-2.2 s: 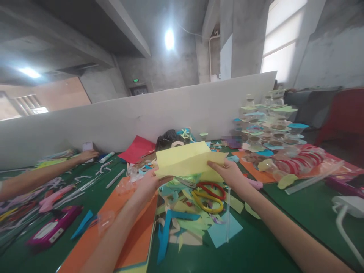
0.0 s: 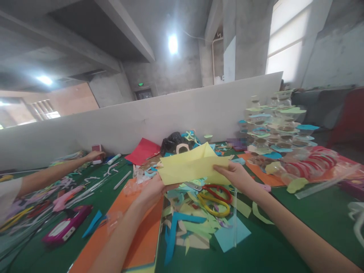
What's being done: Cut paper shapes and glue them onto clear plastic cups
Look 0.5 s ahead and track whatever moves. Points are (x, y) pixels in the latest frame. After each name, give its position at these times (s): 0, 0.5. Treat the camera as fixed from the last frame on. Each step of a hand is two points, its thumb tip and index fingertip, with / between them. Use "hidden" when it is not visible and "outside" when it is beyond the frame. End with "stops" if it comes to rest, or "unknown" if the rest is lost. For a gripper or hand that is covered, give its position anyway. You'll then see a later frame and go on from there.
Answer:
left hand: (179, 181)/(181, 168) (175, 169)/(180, 163)
right hand: (212, 166)/(213, 171) (213, 165)/(221, 171)

